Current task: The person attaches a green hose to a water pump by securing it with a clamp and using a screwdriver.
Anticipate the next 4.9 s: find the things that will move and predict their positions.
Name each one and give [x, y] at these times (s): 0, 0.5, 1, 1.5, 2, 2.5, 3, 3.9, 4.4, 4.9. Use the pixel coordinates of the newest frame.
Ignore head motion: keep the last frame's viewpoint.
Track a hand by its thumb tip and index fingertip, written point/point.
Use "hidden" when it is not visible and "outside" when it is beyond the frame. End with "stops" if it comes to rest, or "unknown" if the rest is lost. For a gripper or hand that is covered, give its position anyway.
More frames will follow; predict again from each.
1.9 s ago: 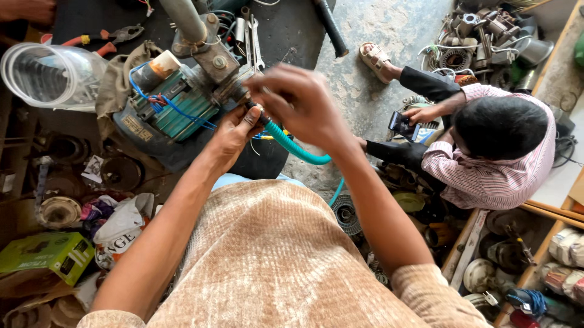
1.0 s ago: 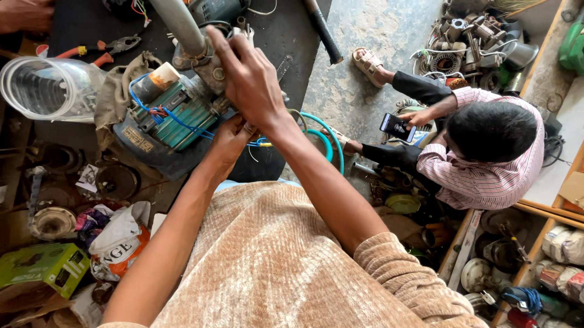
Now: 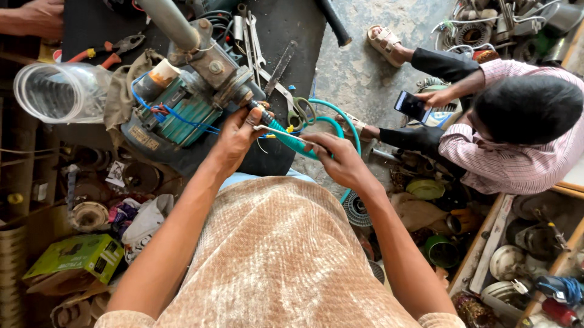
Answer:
silver ring spanner: [281, 133] [289, 101] [278, 99] [278, 101] [277, 104] [278, 103] [288, 117] hidden hidden hidden
green ribbed hose: [299, 148] [307, 149] [305, 148] [308, 147] [307, 148] [307, 146] [300, 144] [298, 140] stops
left hand: [258, 111]/[269, 109] [258, 108]/[268, 111] [259, 108]/[268, 101] [259, 108]/[270, 99] [261, 109]/[270, 98] [260, 108]/[270, 96] [259, 110]/[271, 99] [262, 106]/[273, 109] stops
right hand: [315, 147]/[303, 137] [310, 104]/[305, 110] [291, 97]/[290, 111] [286, 98]/[284, 110] [287, 103]/[285, 116] [287, 103]/[286, 118] [305, 131]/[311, 122] [227, 58]/[230, 50] [223, 58]/[222, 43] [251, 52]/[249, 41]

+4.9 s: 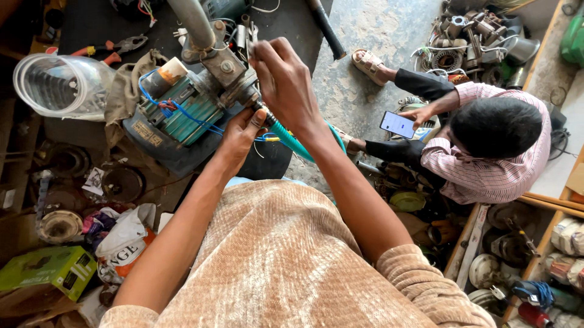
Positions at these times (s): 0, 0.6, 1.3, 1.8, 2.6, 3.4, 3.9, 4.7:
silver ring spanner: hidden [303, 101] [295, 109] [283, 106] [272, 103] [276, 105] [280, 111] [287, 123]
green ribbed hose: [293, 144] [326, 132] [303, 151] [301, 152] [302, 150] [305, 155] [304, 154] [291, 143]
left hand: [263, 112]/[271, 114] [261, 113]/[271, 105] [260, 110]/[268, 104] [260, 113]/[266, 108] [258, 111]/[266, 102] [258, 117]/[270, 106] stops
right hand: [259, 58]/[258, 47] [293, 139]/[281, 129] [309, 121]/[315, 135] [300, 104]/[308, 125] [279, 94]/[284, 107] [276, 101]/[273, 108] [278, 107]/[272, 115] [296, 136]/[298, 128]

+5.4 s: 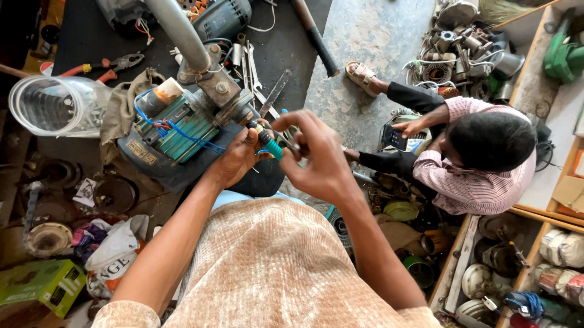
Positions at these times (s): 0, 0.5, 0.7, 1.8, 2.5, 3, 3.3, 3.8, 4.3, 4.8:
silver ring spanner: [286, 141] [265, 110] [273, 110] [306, 113] [275, 132] [272, 138] [277, 137] [293, 150] [287, 144] hidden
green ribbed hose: [276, 150] [293, 165] [294, 165] [293, 165] [293, 165] [295, 170] [291, 165] [293, 165] [281, 157] [290, 163]
left hand: [249, 132]/[268, 126] [250, 128]/[267, 129] [256, 130]/[268, 131] [255, 130]/[263, 123] [258, 134]/[262, 120] [257, 134]/[260, 115] [256, 133]/[259, 117] [254, 131]/[261, 122] [253, 133]/[262, 121] [252, 132]/[259, 117]
right hand: [287, 150]/[278, 128] [256, 114]/[248, 107] [229, 79]/[238, 75] [323, 115]/[318, 112] [298, 136]/[295, 134] [287, 140]/[283, 146] [292, 144]/[288, 149] [313, 176]/[313, 156] [294, 161]/[290, 144] [221, 82]/[226, 69]

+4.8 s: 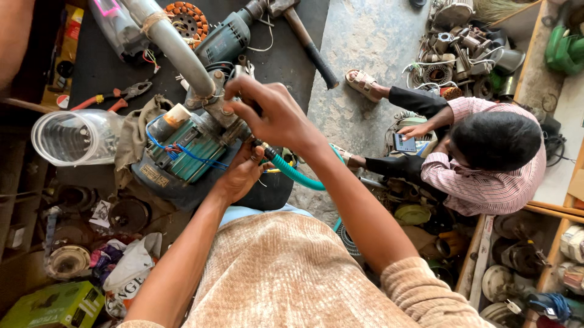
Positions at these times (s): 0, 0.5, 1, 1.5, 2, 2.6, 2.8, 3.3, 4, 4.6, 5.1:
silver ring spanner: hidden hidden hidden hidden hidden [326, 130] [306, 149] [279, 145] [277, 146] [279, 144] [284, 148]
green ribbed hose: [297, 176] [296, 175] [328, 166] [339, 167] [293, 180] [301, 175] [301, 174] [301, 176] [303, 178] [306, 176] [292, 171]
right hand: [227, 108]/[231, 95] [222, 108]/[230, 95] [226, 110]/[233, 110] [233, 119]/[233, 107] [263, 82]/[266, 74] [321, 159]/[320, 149] [321, 160]/[316, 153] [292, 148]/[292, 159] [287, 147]/[288, 165] [287, 146]/[288, 162] [295, 156]/[295, 158]

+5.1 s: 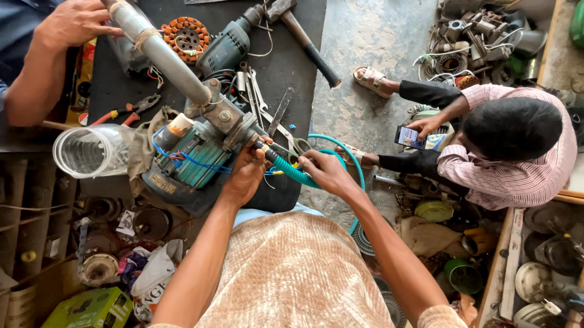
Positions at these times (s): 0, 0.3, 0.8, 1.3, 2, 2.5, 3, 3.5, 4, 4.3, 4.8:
silver ring spanner: [289, 153] [292, 157] [288, 155] hidden hidden hidden hidden hidden hidden [254, 91] [335, 128]
green ribbed hose: [297, 175] [296, 175] [293, 171] [292, 164] [342, 162] [332, 153] [314, 160] [297, 168] [315, 175] [294, 163] [305, 172]
left hand: [260, 151]/[264, 140] [261, 152]/[266, 141] [262, 151]/[270, 140] [264, 152]/[273, 138] [267, 151]/[272, 134] [272, 154]/[271, 140] [272, 160]/[270, 147] [269, 156]/[275, 144] [254, 153]/[260, 134] [253, 145]/[259, 133] [260, 147]/[266, 129]
right hand: [301, 159]/[302, 162] [304, 169]/[305, 164] [295, 166]/[302, 164] [278, 150]/[292, 148] [254, 115]/[259, 126] [189, 72]/[203, 76] [178, 66]/[192, 64] [225, 121]/[232, 113] [221, 113]/[213, 99] [256, 104]/[256, 90] [321, 163]/[323, 148]

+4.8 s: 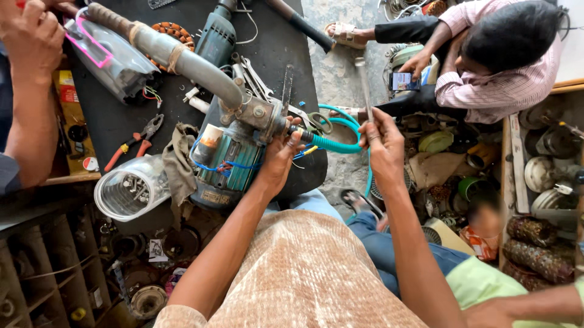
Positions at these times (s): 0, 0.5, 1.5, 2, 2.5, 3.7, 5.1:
silver ring spanner: [366, 94] [352, 96] [314, 129] [389, 90] [300, 146] [345, 140] [293, 50]
green ribbed hose: [334, 146] [334, 147] [338, 146] [336, 148] [336, 148] [336, 148] [379, 109]
left hand: [297, 133]/[293, 116] [302, 132]/[293, 117] [302, 133]/[296, 119] [303, 162]/[299, 160] [289, 157]/[289, 127] [288, 141]/[297, 130] [272, 232]/[266, 223]
right hand: [361, 129]/[358, 116] [352, 127]/[346, 119] [339, 142]/[339, 138] [358, 135]/[359, 123] [319, 167]/[320, 159] [347, 162]/[345, 152] [306, 121]/[299, 119]

